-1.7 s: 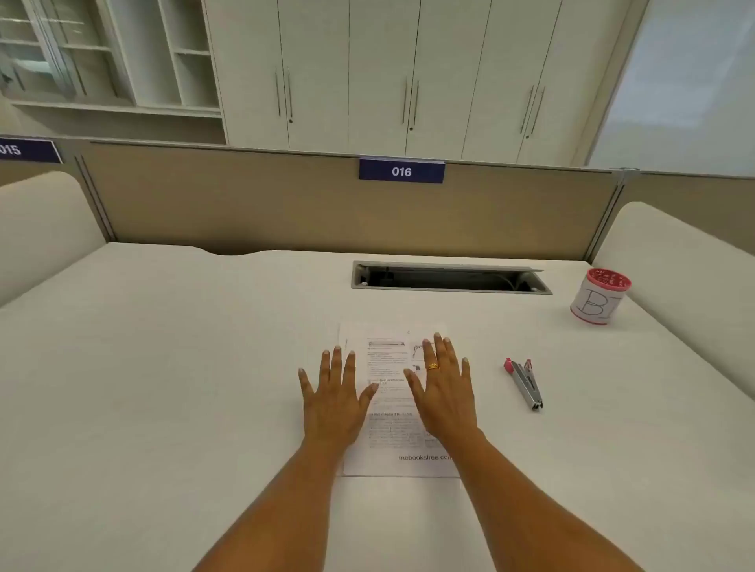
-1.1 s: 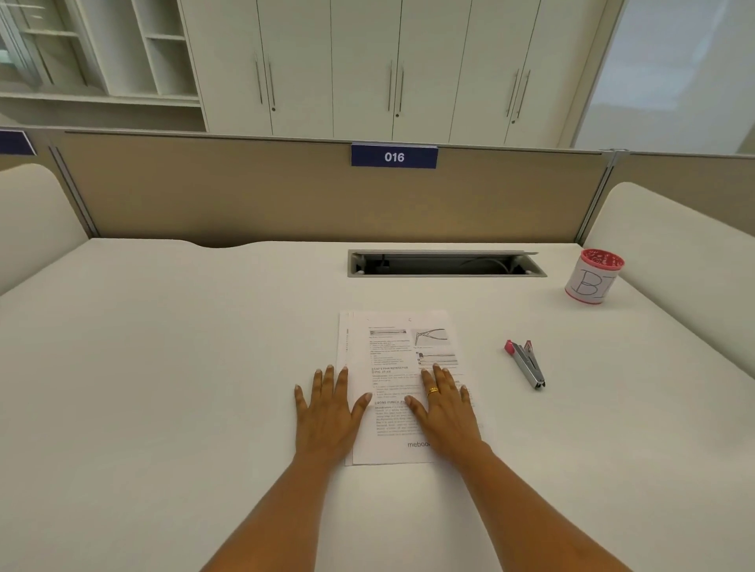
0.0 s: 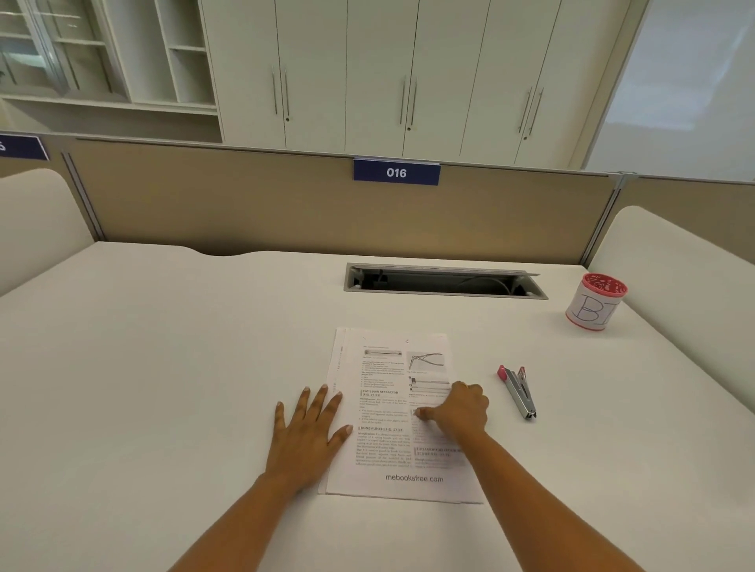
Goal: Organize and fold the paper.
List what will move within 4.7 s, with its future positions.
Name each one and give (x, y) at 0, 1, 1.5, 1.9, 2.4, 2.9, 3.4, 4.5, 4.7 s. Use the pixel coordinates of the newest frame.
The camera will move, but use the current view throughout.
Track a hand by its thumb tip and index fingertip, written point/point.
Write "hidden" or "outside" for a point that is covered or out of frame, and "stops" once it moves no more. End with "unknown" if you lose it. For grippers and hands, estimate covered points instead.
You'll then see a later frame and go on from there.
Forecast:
stack of printed paper sheets: (398, 415) (393, 436) (400, 432) (386, 438) (382, 453) (396, 357) (387, 354) (405, 385) (406, 391)
left hand: (345, 423)/(336, 385) (339, 440)/(332, 399) (342, 360)/(318, 363) (359, 357)/(360, 363) (383, 366)/(382, 372) (358, 339)/(349, 329) (358, 355)/(372, 370) (365, 439)/(359, 420) (364, 441)/(357, 421)
right hand: (414, 409)/(453, 391) (439, 408)/(443, 394) (442, 411)/(434, 397) (449, 360)/(468, 329) (400, 354)/(402, 344) (462, 292)/(458, 291) (403, 385)/(400, 376) (397, 437)/(396, 412) (440, 404)/(443, 387)

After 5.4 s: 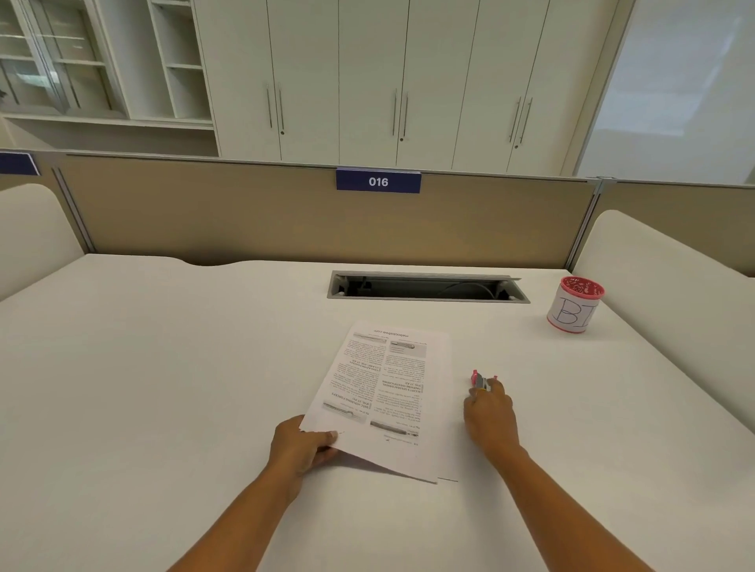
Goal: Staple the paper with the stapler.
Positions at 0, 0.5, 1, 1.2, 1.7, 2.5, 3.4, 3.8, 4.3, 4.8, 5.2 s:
stack of printed paper sheets: (382, 397) (379, 398) (384, 406) (393, 412) (408, 413) (404, 408) (404, 407) (411, 413) (441, 492) (426, 508) (418, 508)
silver and pink stapler: (480, 384) (459, 407) (443, 387) (421, 392) (368, 441) (357, 444) (351, 446) (355, 441) (370, 439) (374, 445) (364, 439)
left hand: (337, 438)/(331, 420) (333, 436)/(327, 420) (333, 435)/(330, 420) (339, 439)/(337, 423) (341, 441)/(336, 432) (341, 446)/(338, 433) (342, 454)/(342, 435) (342, 448)/(342, 436) (343, 430)/(334, 419) (338, 442)/(331, 419) (348, 442)/(343, 415)
right hand: (477, 398)/(475, 377) (470, 401)/(465, 393) (442, 387)/(452, 391) (414, 393)/(420, 398) (356, 441)/(360, 419) (353, 444)/(347, 433) (344, 444)/(337, 433) (350, 442)/(345, 426) (365, 440)/(359, 426) (372, 444)/(365, 428) (364, 434)/(353, 423)

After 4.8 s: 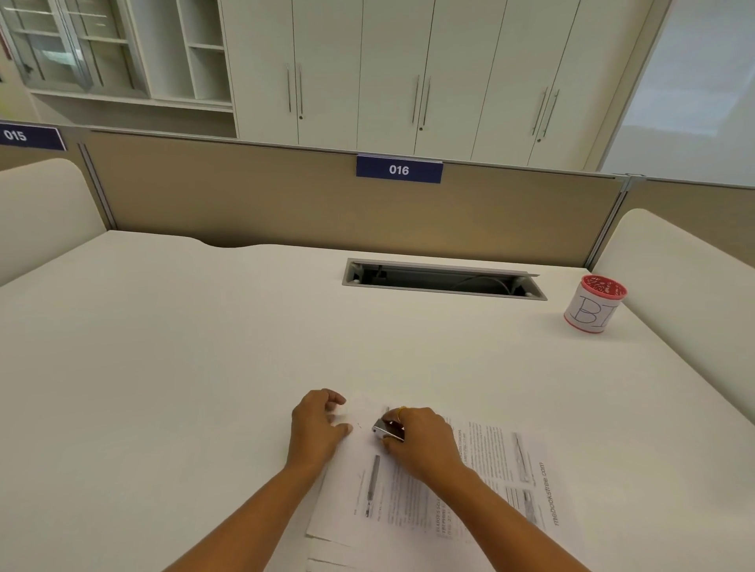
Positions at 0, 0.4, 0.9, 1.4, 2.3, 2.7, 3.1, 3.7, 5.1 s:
stack of printed paper sheets: (436, 495) (428, 496) (428, 496) (428, 496) (426, 500) (425, 500) (422, 502) (406, 505) (416, 496)
silver and pink stapler: (389, 430) (381, 424) (377, 420) (375, 420) (388, 420) (389, 420) (386, 417) stops
left hand: (351, 426)/(344, 404) (360, 427)/(356, 400) (361, 431)/(357, 404) (361, 430)/(357, 404) (359, 431)/(347, 409) (361, 421)/(352, 406) (363, 415)/(356, 409) (367, 421)/(358, 410) (362, 415)/(353, 408)
right hand: (384, 430)/(378, 414) (377, 420)/(366, 408) (377, 411)/(367, 405) (370, 416)/(363, 403) (375, 420)/(374, 407) (379, 423)/(374, 406) (377, 417)/(370, 405) (370, 416)/(359, 400) (364, 420)/(364, 408)

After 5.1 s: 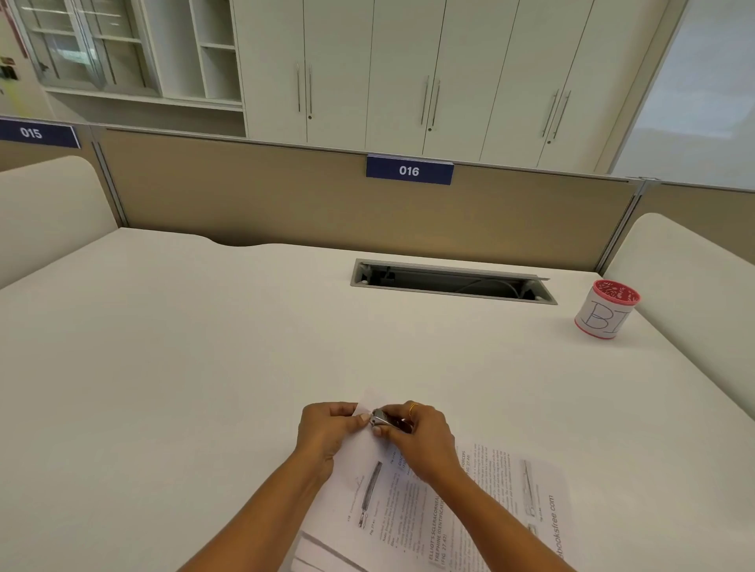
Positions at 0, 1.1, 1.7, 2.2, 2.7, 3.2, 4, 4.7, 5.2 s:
stack of printed paper sheets: (425, 501) (427, 496) (420, 495) (418, 499) (419, 496) (422, 499) (421, 499) (415, 492) (411, 491)
silver and pink stapler: (389, 421) (390, 417) (386, 411) (403, 427) (406, 432) (389, 417) (387, 414) stops
left hand: (371, 418)/(361, 410) (383, 416)/(375, 423) (376, 414)/(354, 428) (382, 417)/(370, 431) (372, 410)/(364, 422) (372, 415)/(368, 416) (373, 412)/(366, 423) (370, 412)/(350, 420) (377, 412)/(351, 418)
right hand: (372, 423)/(373, 410) (370, 419)/(379, 402) (370, 416)/(381, 403) (378, 424)/(384, 416) (380, 422)/(382, 417) (378, 424)/(376, 403) (371, 418)/(368, 399) (373, 415)/(369, 395) (377, 417)/(374, 397)

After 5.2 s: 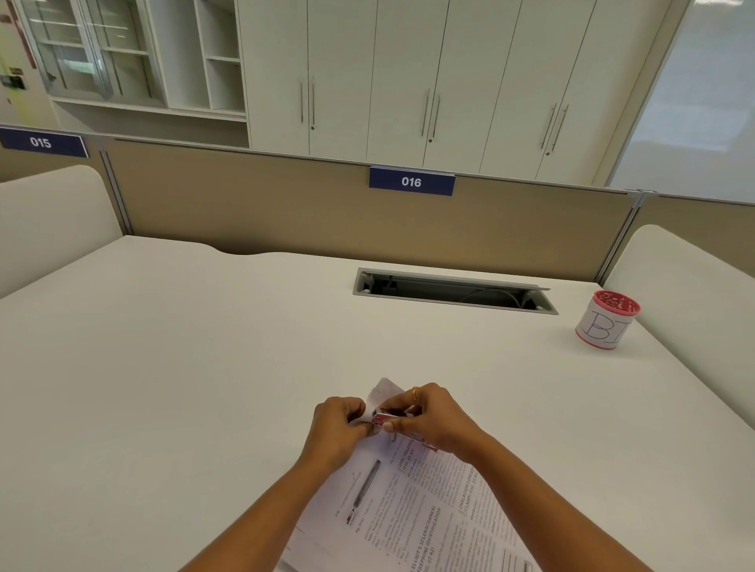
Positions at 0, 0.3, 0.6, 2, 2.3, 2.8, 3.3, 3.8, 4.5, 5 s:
stack of printed paper sheets: (415, 501) (416, 502) (418, 507) (423, 513) (420, 512) (412, 513) stops
left hand: (380, 421)/(355, 426) (381, 425)/(360, 430) (382, 431)/(355, 435) (370, 414)/(367, 435) (371, 410)/(364, 433) (370, 414)/(364, 433) (373, 418)/(357, 436) (374, 431)/(339, 439) (373, 427)/(357, 444) (373, 428)/(367, 440)
right hand: (380, 426)/(378, 406) (381, 426)/(378, 410) (381, 427)/(378, 414) (384, 427)/(376, 410) (380, 423)/(370, 406) (379, 428)/(372, 411) (381, 430)/(377, 414) (381, 448)/(374, 430) (374, 429)/(369, 412) (375, 423)/(368, 409)

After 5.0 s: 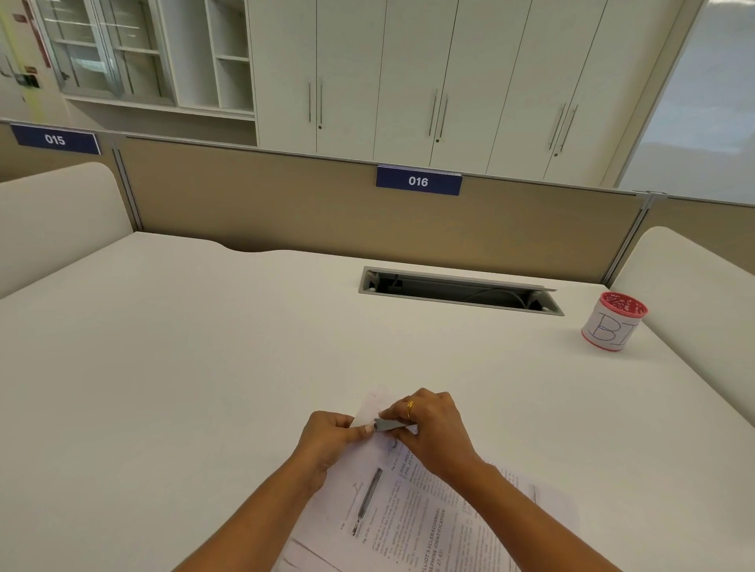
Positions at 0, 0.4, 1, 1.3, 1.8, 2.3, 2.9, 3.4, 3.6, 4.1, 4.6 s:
left hand: (378, 424)/(372, 436) (381, 425)/(356, 441) (377, 429)/(361, 437) stops
right hand: (380, 419)/(373, 405) (383, 438)/(375, 423) (372, 431)/(366, 418) (372, 429)/(368, 414) (372, 428)/(367, 417) (372, 436)/(371, 427) (375, 439)/(374, 434) (374, 442)/(374, 434) (374, 442)/(372, 427) (368, 435)/(368, 421) (369, 430)/(366, 418)

